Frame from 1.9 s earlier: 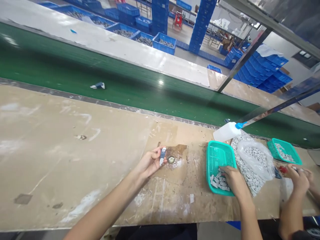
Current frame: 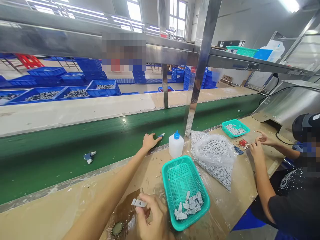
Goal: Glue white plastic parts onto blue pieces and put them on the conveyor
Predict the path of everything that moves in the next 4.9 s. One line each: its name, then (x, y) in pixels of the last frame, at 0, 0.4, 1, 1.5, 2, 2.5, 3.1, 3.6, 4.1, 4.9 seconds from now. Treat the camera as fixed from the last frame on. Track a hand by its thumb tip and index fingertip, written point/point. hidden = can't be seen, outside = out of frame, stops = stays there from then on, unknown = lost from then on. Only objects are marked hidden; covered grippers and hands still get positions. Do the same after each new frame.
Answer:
blue piece with white ends: (159, 137) (149, 141) outside outside outside outside outside outside outside hidden
small white plastic part: (138, 203) (145, 197) (131, 215) (118, 230) (111, 236) (127, 220) outside outside outside hidden
left hand: (161, 137)/(156, 136) (153, 143)/(150, 140) (81, 217)/(87, 203) (77, 224)/(77, 217) (78, 225)/(82, 213) outside/(98, 229) outside outside outside/(107, 235) unknown
right hand: (141, 210)/(138, 198) (147, 202)/(144, 193) (130, 222)/(133, 210) (124, 234)/(120, 226) (120, 239)/(110, 236) (130, 227)/(127, 216) outside outside (121, 239)/(116, 223) (137, 231)/(135, 216)

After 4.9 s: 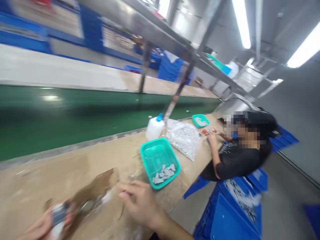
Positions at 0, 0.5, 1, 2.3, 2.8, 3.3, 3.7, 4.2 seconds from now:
blue piece with white ends: hidden hidden hidden (99, 167) (112, 172) (113, 187) (124, 192) (124, 196)
small white plastic part: hidden hidden hidden (108, 164) (120, 172) (123, 188) (134, 197) (133, 201)

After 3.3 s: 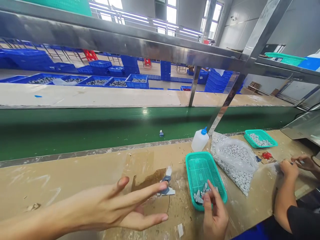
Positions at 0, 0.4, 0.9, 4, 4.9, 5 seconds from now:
blue piece with white ends: (165, 187) (171, 195) (171, 200) (168, 191) (164, 183) (165, 181)
small white plastic part: (170, 191) (178, 205) (177, 209) (173, 202) (169, 190) (171, 185)
left hand: (140, 194)/(167, 216) (147, 211)/(170, 233) (142, 215)/(169, 223) unknown
right hand: (205, 196)/(206, 183) (168, 218)/(175, 174) (166, 218)/(175, 178) (160, 218)/(172, 173) (161, 195)/(169, 167) (162, 190)/(168, 166)

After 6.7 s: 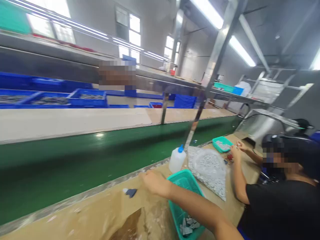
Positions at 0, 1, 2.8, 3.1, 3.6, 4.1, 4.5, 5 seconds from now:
blue piece with white ends: hidden (202, 208) outside outside outside outside outside outside
blue piece with white tip: (143, 172) (156, 182) stops
right hand: (144, 185)/(140, 179) (199, 217)/(201, 198) outside outside outside outside outside outside

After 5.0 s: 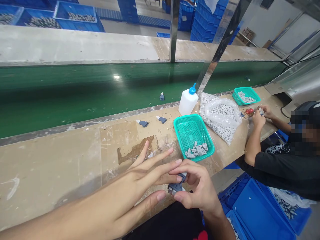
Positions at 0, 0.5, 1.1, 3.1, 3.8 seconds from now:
blue piece with white ends: (177, 184) (175, 184) (174, 183) (42, 155) (150, 149)
small white plastic part: hidden hidden hidden (54, 157) (155, 148)
left hand: (159, 190)/(183, 171) (159, 193)/(182, 169) (158, 192)/(181, 168) outside/(10, 160) (116, 191)/(129, 145)
right hand: (170, 199)/(168, 176) (169, 200)/(167, 176) (167, 202)/(168, 174) (142, 126)/(141, 119) (145, 162)/(155, 136)

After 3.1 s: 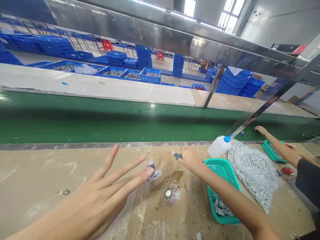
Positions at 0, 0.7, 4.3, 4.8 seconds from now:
blue piece with white ends: (152, 172) (208, 189) outside outside
small white plastic part: (156, 175) (212, 189) hidden hidden
left hand: (124, 189)/(153, 173) (184, 220)/(214, 184) unknown
right hand: (179, 157)/(179, 151) (197, 200)/(208, 177) outside outside

